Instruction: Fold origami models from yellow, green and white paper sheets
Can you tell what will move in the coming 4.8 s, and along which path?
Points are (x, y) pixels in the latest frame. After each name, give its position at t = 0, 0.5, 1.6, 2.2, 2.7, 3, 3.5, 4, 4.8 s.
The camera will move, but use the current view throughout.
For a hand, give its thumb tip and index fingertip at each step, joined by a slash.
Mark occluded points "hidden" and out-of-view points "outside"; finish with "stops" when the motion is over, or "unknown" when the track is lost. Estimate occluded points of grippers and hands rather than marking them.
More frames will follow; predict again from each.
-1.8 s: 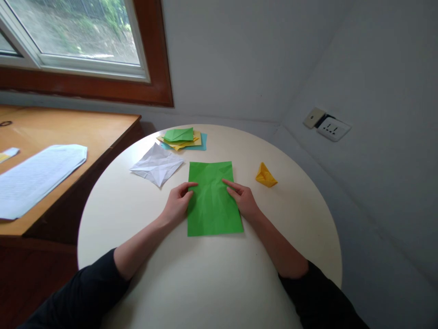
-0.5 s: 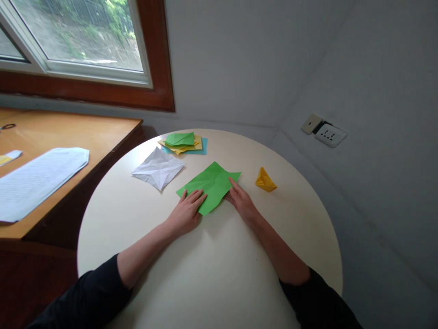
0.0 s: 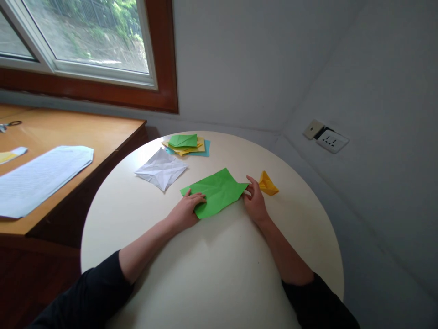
left hand: (195, 214)/(208, 205) (196, 206)/(202, 201) (194, 194)/(195, 181) (199, 203)/(208, 188) (191, 208)/(202, 207) (186, 199)/(199, 198) (211, 218)/(216, 208) (208, 211)/(208, 217) (206, 206)/(204, 213)
right hand: (242, 193)/(245, 177) (238, 201)/(234, 195) (241, 192)/(243, 184) (222, 206)/(217, 206) (233, 208)/(223, 206) (231, 210)/(223, 208) (225, 212)/(222, 208) (223, 208)/(221, 211) (221, 202)/(223, 207)

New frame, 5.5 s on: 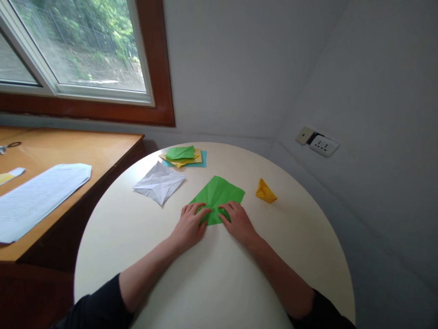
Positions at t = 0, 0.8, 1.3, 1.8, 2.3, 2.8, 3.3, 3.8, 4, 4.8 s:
green paper sheet: (216, 199) (214, 209) (210, 206) (210, 207) (209, 206) (210, 204) (208, 201) (212, 206) stops
left hand: (203, 223)/(211, 214) (203, 246)/(225, 235) (211, 225)/(205, 232) (211, 225)/(209, 227) (213, 223)/(216, 226) (209, 228)/(215, 224) (205, 218)/(210, 219) (205, 218)/(208, 210) (204, 218)/(208, 209) (202, 220)/(212, 212)
right hand: (221, 214)/(218, 210) (229, 212)/(225, 211) (223, 218)/(220, 214) (223, 218)/(220, 213) (224, 219)/(222, 217) (232, 215)/(221, 214) (228, 217)/(223, 215) stops

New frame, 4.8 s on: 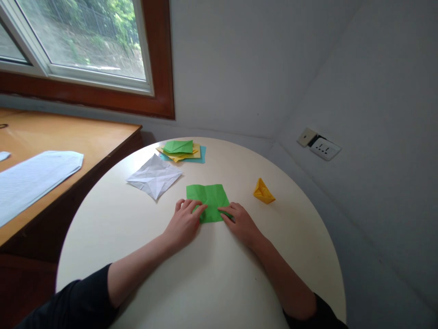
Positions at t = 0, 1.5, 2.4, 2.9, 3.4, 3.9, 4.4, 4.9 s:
green paper sheet: (209, 202) (209, 200) (214, 202) (214, 201) (214, 200) (214, 200) (217, 205) (230, 238)
left hand: (197, 217)/(207, 209) (202, 222)/(209, 217) (208, 231)/(216, 226) (211, 229)/(216, 228) (216, 231)/(221, 223) (212, 223)/(218, 216) (209, 221)/(214, 211) (215, 238)/(225, 233)
right hand: (222, 214)/(216, 210) (221, 219)/(215, 218) (224, 211)/(221, 204) (223, 212)/(220, 208) (225, 211)/(219, 206) (230, 212)/(221, 204) (215, 221)/(213, 222) (229, 208)/(229, 197)

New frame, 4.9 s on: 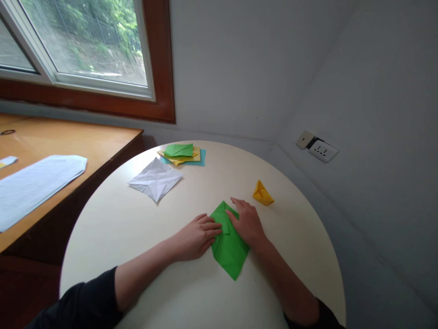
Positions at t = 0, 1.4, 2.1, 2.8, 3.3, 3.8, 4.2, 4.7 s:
green paper sheet: (229, 239) (228, 244) (227, 245) (220, 243) stops
left hand: (215, 239)/(225, 234) (214, 238)/(222, 228) (211, 235)/(221, 229) (213, 234)/(215, 225) (212, 232)/(215, 226) stops
right hand: (228, 210)/(228, 199) (226, 222)/(218, 222) (228, 222)/(217, 223) (221, 225)/(215, 223) (220, 236)/(214, 223) (219, 230)/(215, 224) (219, 229)/(216, 225) (220, 227)/(217, 228)

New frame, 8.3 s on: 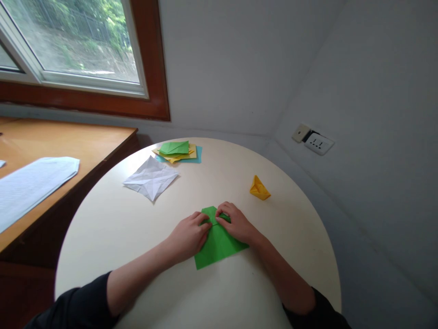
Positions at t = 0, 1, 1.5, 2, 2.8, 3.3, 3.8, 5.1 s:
green paper sheet: (216, 239) (216, 239) (216, 239) (217, 239) (216, 239) (216, 239) (211, 235) (221, 228)
right hand: (218, 219)/(217, 220) (222, 219)/(217, 218) (219, 221)/(216, 218) (219, 221)/(216, 218) (218, 220)/(215, 217) (218, 221)/(215, 209) (219, 219)/(213, 212) (221, 215)/(212, 215)

